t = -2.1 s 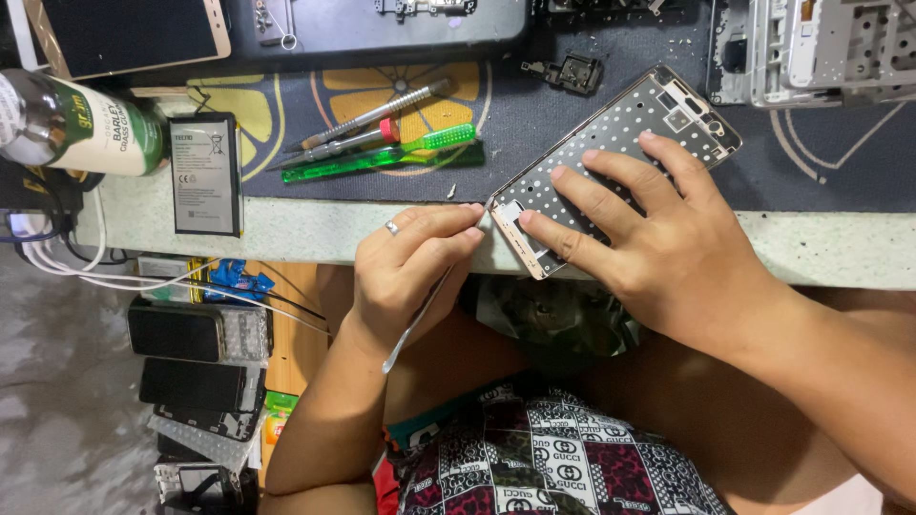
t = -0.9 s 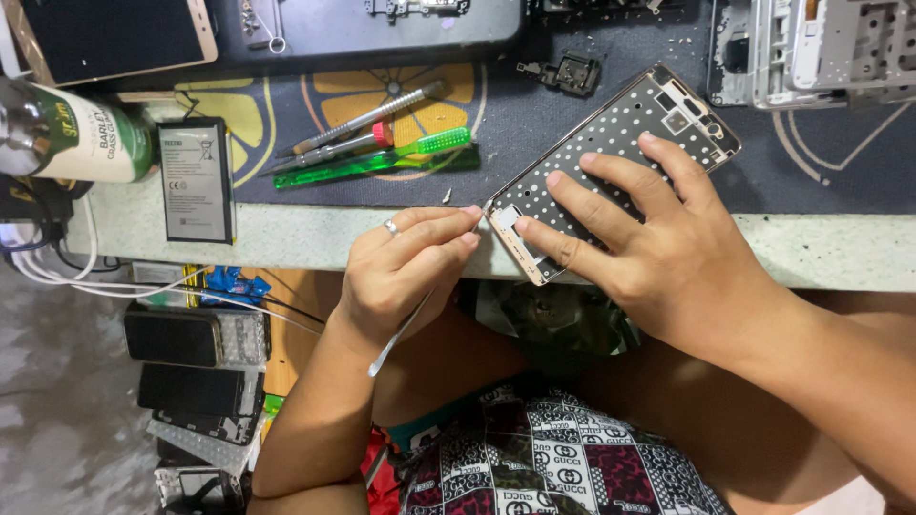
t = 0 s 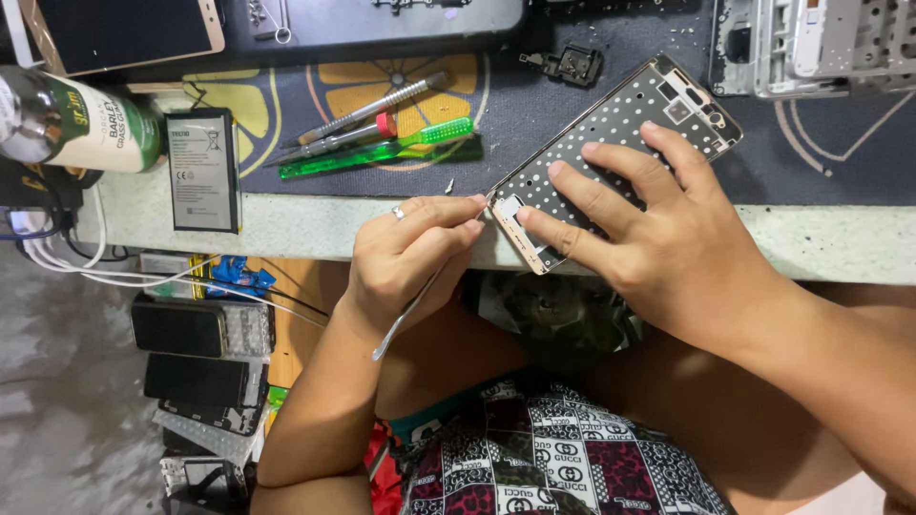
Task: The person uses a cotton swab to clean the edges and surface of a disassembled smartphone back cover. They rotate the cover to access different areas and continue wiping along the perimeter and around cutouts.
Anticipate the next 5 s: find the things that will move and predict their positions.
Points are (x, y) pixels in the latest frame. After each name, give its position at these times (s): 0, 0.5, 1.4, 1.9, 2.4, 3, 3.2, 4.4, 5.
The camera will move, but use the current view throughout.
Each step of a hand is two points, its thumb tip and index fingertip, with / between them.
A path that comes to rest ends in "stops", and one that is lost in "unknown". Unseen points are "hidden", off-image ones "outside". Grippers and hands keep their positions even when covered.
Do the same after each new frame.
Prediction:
thin metal pry tool: (428, 285) (427, 287) (432, 286) (441, 284) (454, 274) (450, 274) (452, 273) (460, 272) (459, 267)
left hand: (475, 225)/(468, 232) (473, 228)/(469, 226) (478, 221)/(473, 221) (486, 218)/(484, 218) (487, 218)/(490, 214) (488, 219)/(487, 216) (487, 225)/(491, 217) (497, 216)/(498, 212) (503, 209)/(501, 206)

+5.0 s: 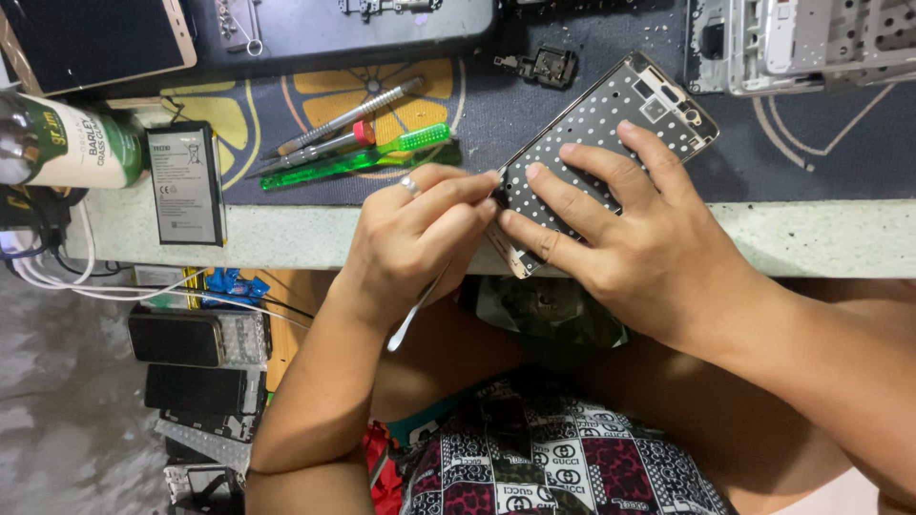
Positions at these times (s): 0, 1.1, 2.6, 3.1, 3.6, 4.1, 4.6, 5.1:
thin metal pry tool: (444, 269) (444, 248) (421, 274) (423, 284) (440, 282) (452, 272) stops
left hand: (486, 211)/(483, 208) (497, 202)/(483, 205) (467, 215)/(455, 225) (471, 223)/(456, 231) (474, 226)/(464, 229) (480, 227)/(479, 218) (479, 218)/(481, 214) (487, 215)/(481, 214)

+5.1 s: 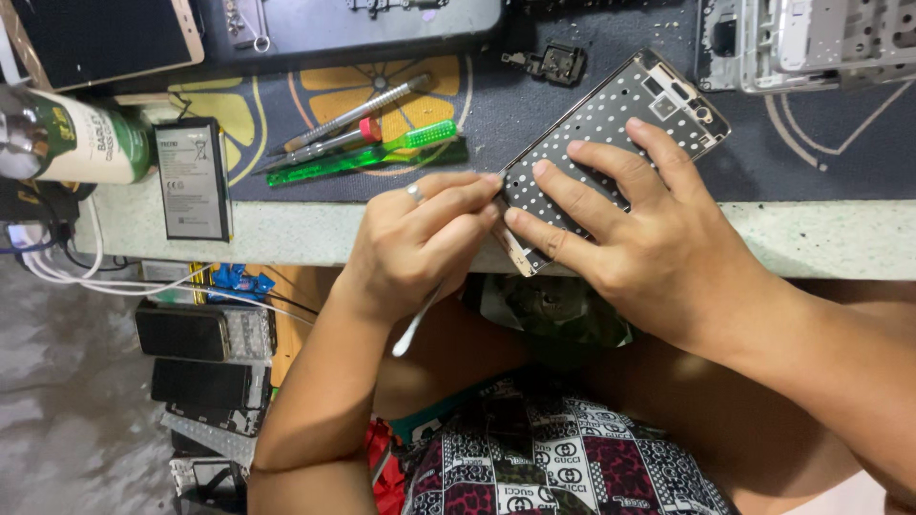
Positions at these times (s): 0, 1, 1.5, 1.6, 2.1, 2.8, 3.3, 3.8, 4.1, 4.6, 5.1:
thin metal pry tool: (448, 272) (466, 250) (463, 253) (469, 255) (475, 249) (482, 251) (490, 242) (487, 249) (496, 239) (487, 242) (485, 235)
left hand: (489, 214)/(483, 213) (504, 202)/(503, 194) (506, 200)/(500, 198) (507, 197)/(502, 197) (507, 197)/(505, 194) (514, 187)/(511, 191) (521, 182)/(516, 186) (527, 178)/(521, 182) (530, 182)/(526, 182) (533, 175)/(525, 183) (530, 170)/(517, 186)
right hand: (568, 242)/(521, 213) (568, 245)/(533, 217) (570, 243)/(529, 213) (572, 242)/(535, 217) (570, 246)/(542, 221) (567, 242)/(547, 221) (572, 242)/(548, 220) (583, 241)/(560, 224) (579, 243)/(556, 223) (579, 242)/(557, 227) (573, 246)/(549, 226)

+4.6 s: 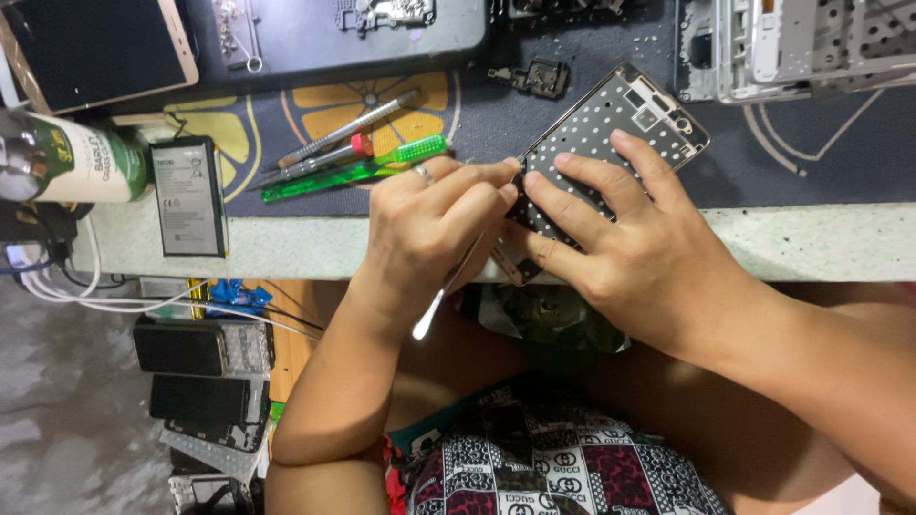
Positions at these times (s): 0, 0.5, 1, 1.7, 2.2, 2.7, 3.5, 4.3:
perforated smartphone frame: (591, 172) (589, 175) (586, 174) (582, 172) (590, 173) (593, 174) (589, 172) (582, 194)
thin metal pry tool: (469, 253) (468, 247) (455, 246) (433, 301) stops
left hand: (512, 187)/(504, 196) (509, 183)/(497, 198) (512, 188)/(499, 194) (474, 240)/(471, 241) (484, 240)/(478, 242) stops
right hand: (561, 251)/(539, 237) (555, 255)/(532, 236) (556, 256)/(533, 235) (521, 209)/(502, 168) (525, 181)/(523, 175) (533, 250)/(571, 230) (518, 172)/(525, 165) (556, 158)/(560, 132)

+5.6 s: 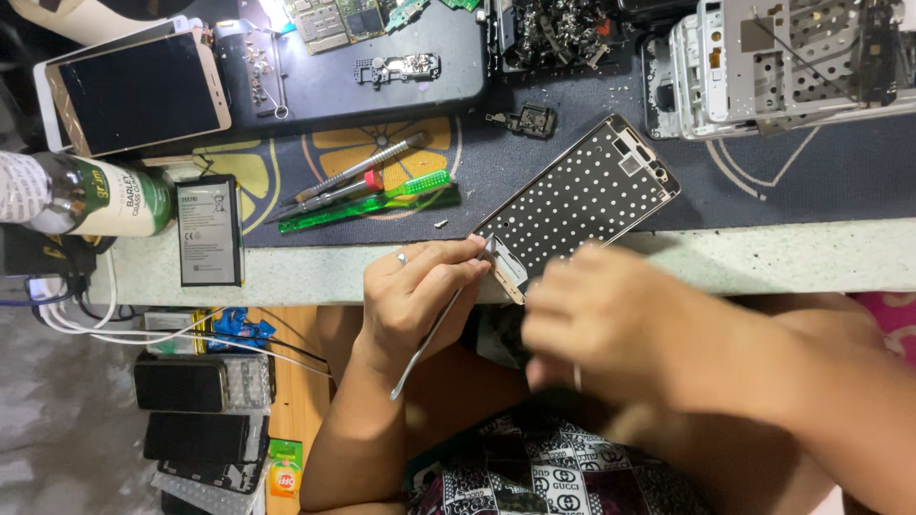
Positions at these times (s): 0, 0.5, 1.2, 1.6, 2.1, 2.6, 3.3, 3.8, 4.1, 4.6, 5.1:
thin metal pry tool: (442, 316) (442, 316) (444, 316) (438, 315) (441, 307) (450, 309) (439, 326) (445, 330) (466, 310) (471, 308) (476, 290)
left hand: (482, 267)/(474, 269) (481, 264)/(473, 266) (481, 266)/(477, 266) (483, 267)/(473, 272) (481, 254)/(467, 254) (484, 257)/(477, 255) (475, 279)/(470, 275) (480, 281)/(475, 277) (494, 267)/(490, 257) (492, 269)/(493, 252) (496, 257)/(498, 239)
right hand: (537, 381)/(558, 349) (522, 332)/(493, 218) (526, 339)/(509, 212) (572, 277)/(538, 209) (578, 305)/(534, 264) (571, 257)/(532, 217) (571, 257)/(534, 222) (569, 257)/(534, 223) (570, 255)/(533, 222) stops

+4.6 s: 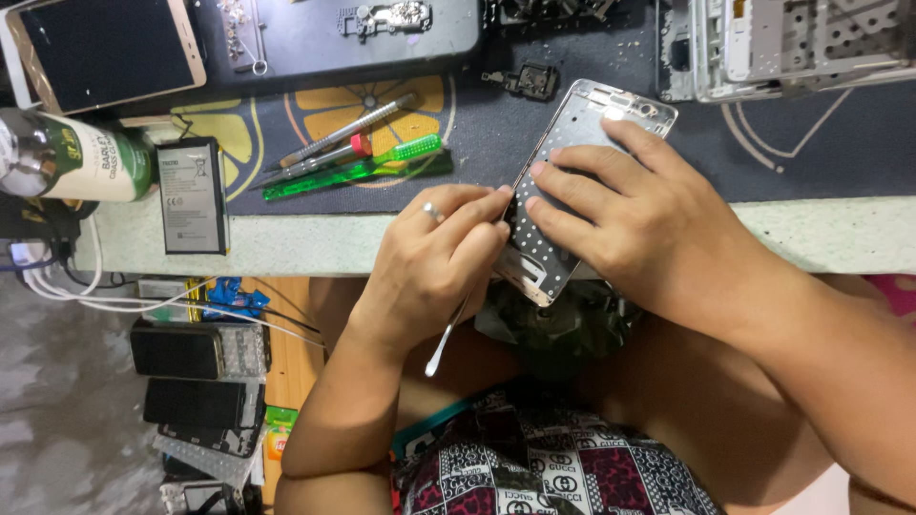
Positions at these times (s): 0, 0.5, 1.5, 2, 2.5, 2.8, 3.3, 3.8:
perforated smartphone frame: (578, 192) (577, 193) (567, 219) stops
thin metal pry tool: (471, 289) (477, 271) (449, 327) (464, 320) (477, 303) (473, 314) (477, 302) (480, 305)
left hand: (494, 248)/(496, 230) (499, 235)/(501, 216) (482, 277)/(477, 267) (485, 270)/(487, 255) (498, 258)/(495, 244) (494, 270)/(490, 254) (499, 260)/(495, 243) (498, 266)/(497, 249)
right hand: (578, 232)/(541, 201) (582, 229)/(540, 204) (570, 252)/(530, 229) (569, 247)/(526, 226) (570, 252)/(529, 226) (570, 251)/(529, 226) (577, 257)/(527, 230) (580, 261)/(531, 227)

